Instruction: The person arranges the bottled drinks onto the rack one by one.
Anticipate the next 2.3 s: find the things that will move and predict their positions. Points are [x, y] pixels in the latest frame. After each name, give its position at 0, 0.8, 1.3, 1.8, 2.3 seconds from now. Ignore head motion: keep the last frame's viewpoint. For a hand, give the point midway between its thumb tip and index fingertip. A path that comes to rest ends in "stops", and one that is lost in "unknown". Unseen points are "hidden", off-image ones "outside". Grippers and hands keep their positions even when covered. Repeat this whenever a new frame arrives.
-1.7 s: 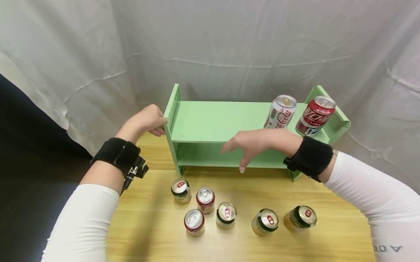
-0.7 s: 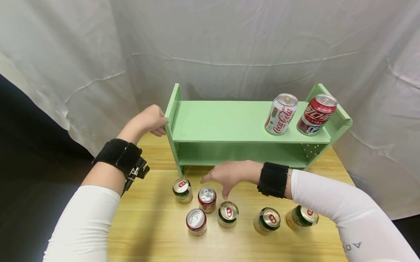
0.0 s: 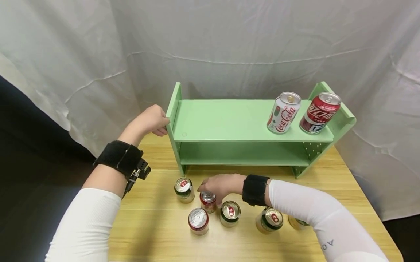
red cola can with yellow-green pattern: [208, 202] [208, 203] [209, 202] [212, 195] [219, 192]
right hand: [210, 199] [210, 204] [212, 202] [214, 195] [220, 190]

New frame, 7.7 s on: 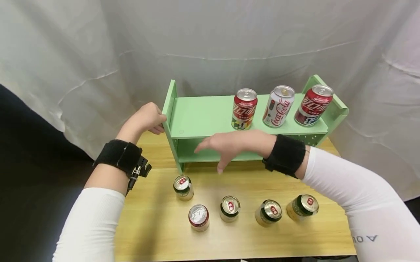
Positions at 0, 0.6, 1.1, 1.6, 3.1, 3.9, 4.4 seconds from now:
red cola can with blue pattern: [199, 218] [199, 218] [199, 218] [196, 221] [195, 213] [205, 185] [208, 153]

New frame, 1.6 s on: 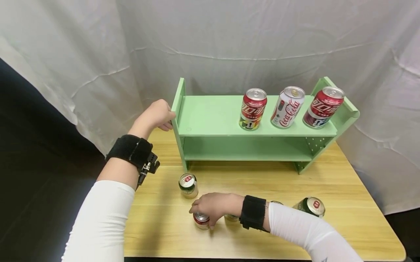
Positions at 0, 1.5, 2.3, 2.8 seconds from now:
red cola can with blue pattern: [201, 219] [201, 211] [212, 183] [216, 151]
right hand: [202, 221] [200, 212] [212, 183] [215, 151]

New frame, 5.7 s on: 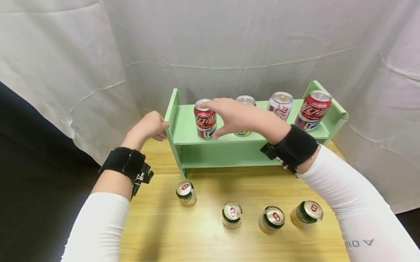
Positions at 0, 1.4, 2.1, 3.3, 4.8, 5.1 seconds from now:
green and yellow can: [307, 214] [307, 214] [307, 214] [307, 212] [298, 157] [295, 154]

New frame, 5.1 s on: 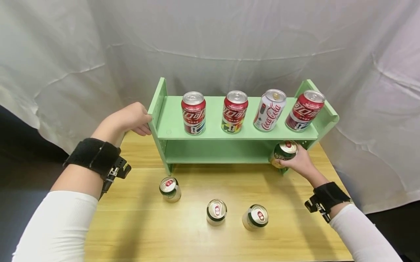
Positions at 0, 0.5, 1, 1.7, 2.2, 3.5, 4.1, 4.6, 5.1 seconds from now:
right hand: [284, 153] [283, 147] [283, 143] [280, 145] [283, 143] [271, 170] [253, 205] [254, 213] [254, 216]

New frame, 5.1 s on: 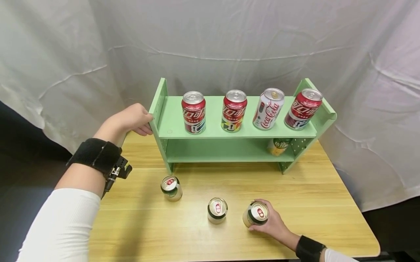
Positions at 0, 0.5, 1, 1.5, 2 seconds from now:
green and yellow can: [256, 215] [255, 213] [255, 204] [259, 181] [257, 166]
right hand: [254, 214] [253, 213] [252, 204] [256, 182] [255, 167]

